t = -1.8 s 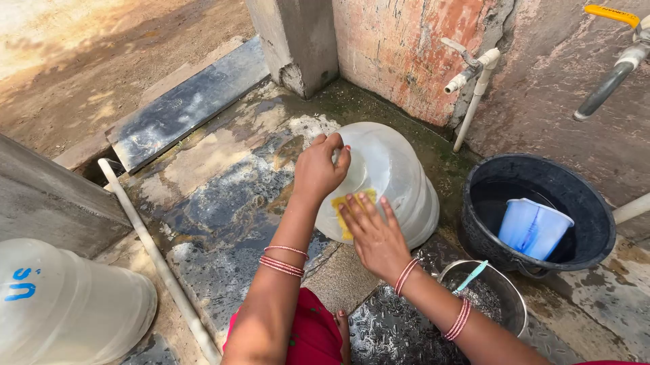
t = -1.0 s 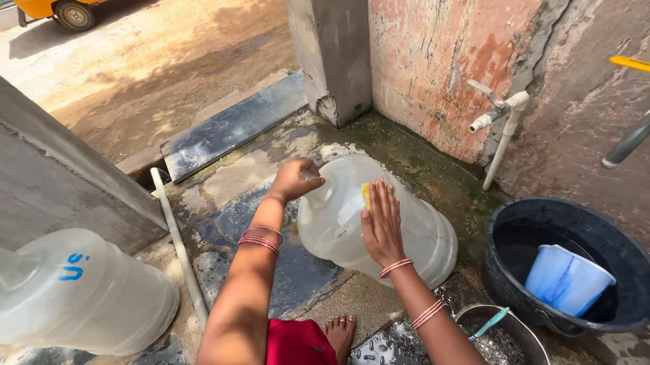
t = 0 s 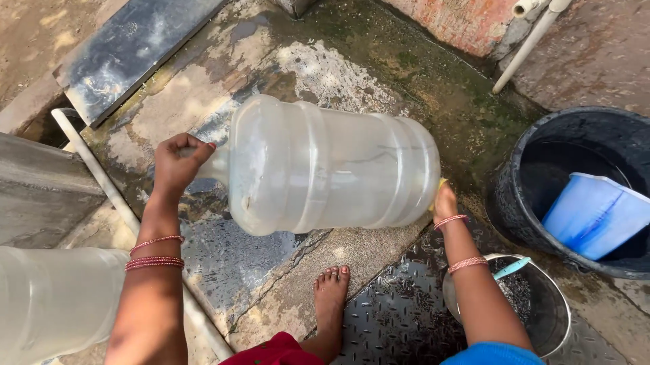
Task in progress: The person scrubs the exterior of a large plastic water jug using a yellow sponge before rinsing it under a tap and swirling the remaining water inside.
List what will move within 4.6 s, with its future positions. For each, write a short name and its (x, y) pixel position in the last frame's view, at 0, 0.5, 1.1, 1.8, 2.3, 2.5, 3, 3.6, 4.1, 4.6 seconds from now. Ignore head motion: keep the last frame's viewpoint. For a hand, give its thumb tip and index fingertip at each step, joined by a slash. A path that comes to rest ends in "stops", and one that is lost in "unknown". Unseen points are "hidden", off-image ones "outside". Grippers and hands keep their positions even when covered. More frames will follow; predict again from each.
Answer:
large clear plastic water jug: (330, 165) (349, 173) (339, 161) (355, 139) (352, 163) (363, 176) (388, 155) (389, 147) (388, 139) (368, 150)
yellow sponge: (440, 190) (409, 144) (455, 144) (476, 156) (458, 149) (377, 151) (447, 149) (458, 140) (479, 179) (455, 152)
left hand: (212, 144)/(207, 150) (237, 147)/(222, 151) (220, 151)/(194, 152) (252, 120)/(231, 92) (251, 100)/(232, 101) (265, 105)/(248, 106) (306, 84)/(289, 78) (309, 79)/(294, 72) (317, 73)/(299, 58) (305, 58)/(267, 63)
right hand: (444, 178)/(433, 174) (410, 150)/(413, 133) (447, 157)/(463, 137) (468, 167)/(475, 161) (463, 150)/(466, 142) (381, 174)/(390, 135) (454, 145)/(463, 128) (467, 139)/(465, 119) (477, 181)/(492, 169) (458, 150)/(448, 148)

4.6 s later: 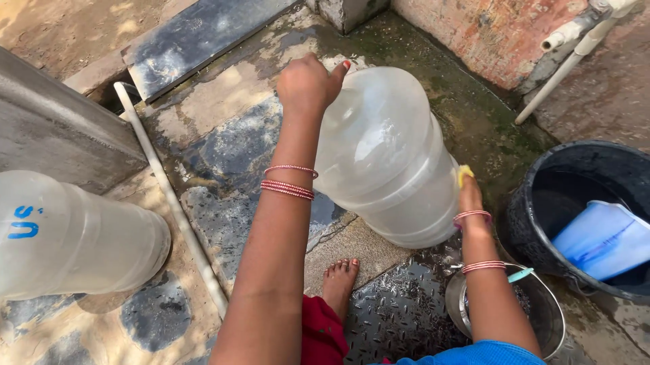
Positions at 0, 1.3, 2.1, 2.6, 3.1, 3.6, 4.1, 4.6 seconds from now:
large clear plastic water jug: (386, 157) (362, 175) (351, 166) stops
yellow sponge: (464, 174) (442, 202) (437, 174) (437, 180) (406, 232) (415, 224) (413, 227) (411, 230)
left hand: (347, 67)/(314, 66) (373, 147)/(343, 122) (399, 164)/(405, 150) stops
right hand: (467, 172)/(458, 171) (432, 208)/(444, 200) (444, 176)/(438, 163) (443, 185)/(441, 169) (420, 231)/(413, 226) (418, 219)/(405, 212) (405, 233)/(406, 221) (420, 237)/(419, 222)

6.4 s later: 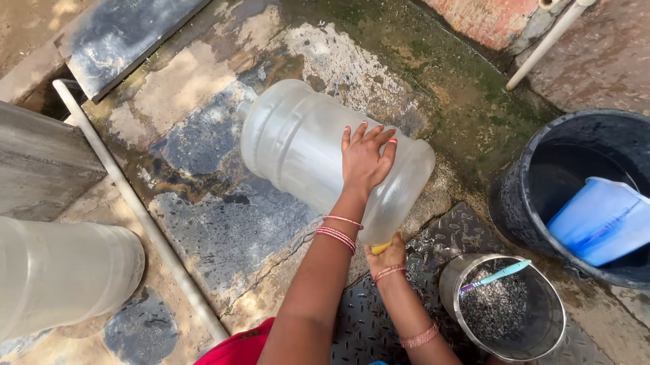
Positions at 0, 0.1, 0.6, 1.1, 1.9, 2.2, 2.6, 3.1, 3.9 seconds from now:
large clear plastic water jug: (333, 157) (336, 151) (315, 177) (313, 189) (351, 186) (368, 200) (361, 193) (361, 184) (394, 148)
yellow sponge: (380, 247) (386, 237) (398, 174) (407, 176) (415, 201) (427, 141) (408, 114) (397, 155) (475, 125)
left hand: (392, 140)/(394, 129) (395, 139)/(397, 129) (363, 192)/(362, 164) (339, 191)/(335, 174) (389, 156)/(394, 167) (427, 163)/(397, 130) (343, 215)/(324, 165) (325, 167)/(325, 145) (340, 156)/(335, 135)
right hand: (395, 226)/(387, 220) (398, 231)/(396, 223) (386, 188)/(386, 169) (408, 186)/(398, 173) (388, 225)/(397, 188) (429, 163)/(419, 138) (410, 125)/(413, 106) (389, 171)/(393, 151) (437, 144)/(461, 116)

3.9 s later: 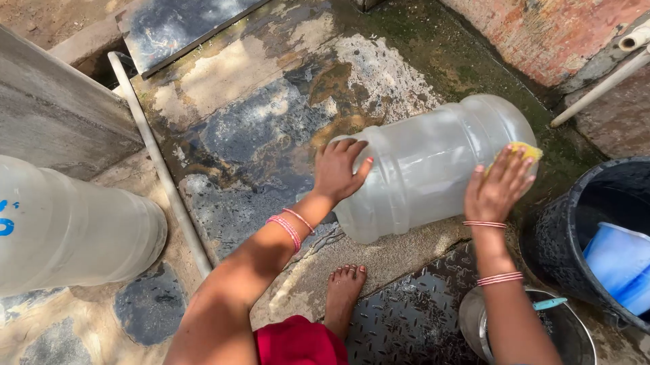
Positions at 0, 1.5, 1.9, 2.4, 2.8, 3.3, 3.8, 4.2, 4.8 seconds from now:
large clear plastic water jug: (429, 167) (431, 161) (434, 162) (430, 160) (430, 165) (415, 170) outside outside outside
yellow sponge: (524, 153) (356, 169) (366, 176) (436, 248) (526, 339) stops
left hand: (374, 168)/(371, 147) (355, 137)/(365, 142) (361, 161)/(368, 146) (369, 172)/(361, 137) (335, 219)/(318, 166) (306, 112)/(294, 103) unknown
right hand: (472, 169)/(499, 145) (346, 205)/(348, 179) (371, 211)/(357, 192) (446, 263)/(431, 251) (526, 217)/(540, 196) (521, 169)/(513, 187) outside outside outside

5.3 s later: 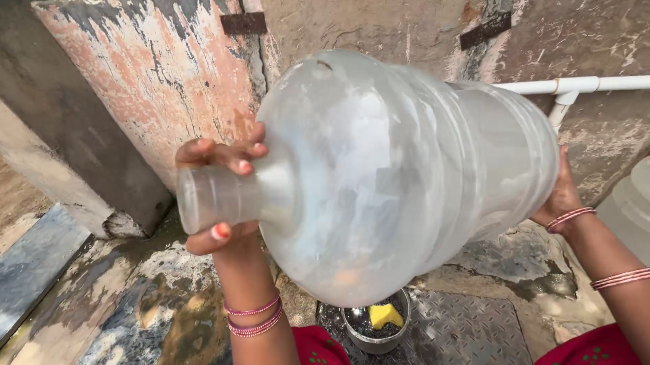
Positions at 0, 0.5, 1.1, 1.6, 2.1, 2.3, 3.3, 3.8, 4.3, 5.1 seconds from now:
large clear plastic water jug: (396, 172) (413, 214) (420, 197) (436, 177) (424, 178) (454, 157) (439, 158) (432, 161) (418, 192) (432, 147)
left hand: (233, 201)/(213, 133) (320, 164)/(308, 141) (328, 198)/(317, 163) (338, 171)/(330, 143) (331, 146)/(322, 131) (321, 163)/(304, 119) (314, 155)/(313, 137) (317, 150)/(312, 126) (297, 143)/(294, 137) (273, 169)/(278, 149)
right hand: (566, 146)/(511, 150) (519, 203)/(498, 204) (538, 182)/(511, 182) (555, 175)/(534, 171) (540, 179)/(509, 189) (606, 164)/(546, 164) (564, 164)/(544, 159) (556, 164)/(532, 165) (514, 180)/(502, 187) (551, 175)/(534, 167)

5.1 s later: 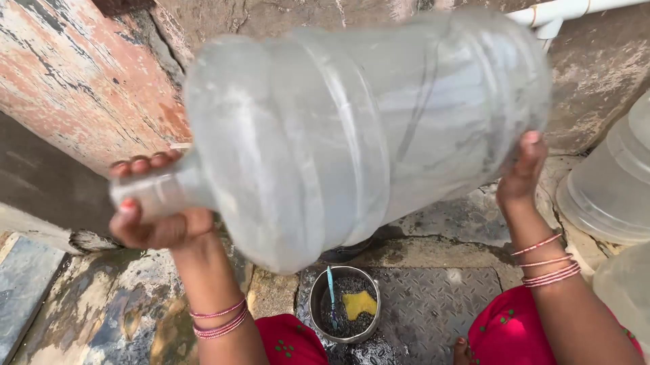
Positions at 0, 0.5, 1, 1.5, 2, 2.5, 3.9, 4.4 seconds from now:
large clear plastic water jug: (361, 132) (371, 150) (382, 131) (415, 188) (553, 216) (512, 220) (422, 111) (413, 218)
left hand: (141, 202)/(137, 178) (181, 179)/(177, 157) (157, 191)/(143, 144) (323, 193)/(295, 148) (649, 211)/(642, 115) outside (246, 177)/(244, 159) (274, 199)/(278, 224)
right hand: (522, 141)/(506, 128) (515, 140)/(499, 151) (601, 125)/(525, 122) (534, 195)/(506, 181) (502, 250)/(477, 245) (515, 249)/(486, 243) (631, 116)/(575, 93) (497, 156)/(516, 175)

